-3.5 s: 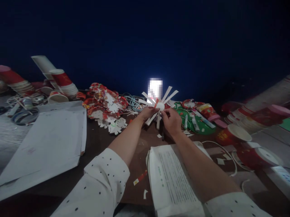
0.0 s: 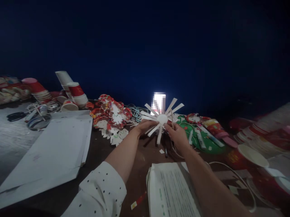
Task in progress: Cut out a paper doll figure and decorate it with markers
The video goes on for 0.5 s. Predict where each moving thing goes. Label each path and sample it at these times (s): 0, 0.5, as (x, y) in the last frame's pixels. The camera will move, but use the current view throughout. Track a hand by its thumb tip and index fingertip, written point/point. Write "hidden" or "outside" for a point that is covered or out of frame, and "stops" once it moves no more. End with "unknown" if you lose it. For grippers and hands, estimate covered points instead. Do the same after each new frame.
paper cup cut into radial strips: (163, 119) (177, 118)
right hand: (165, 124)/(165, 125) (173, 121)/(174, 124)

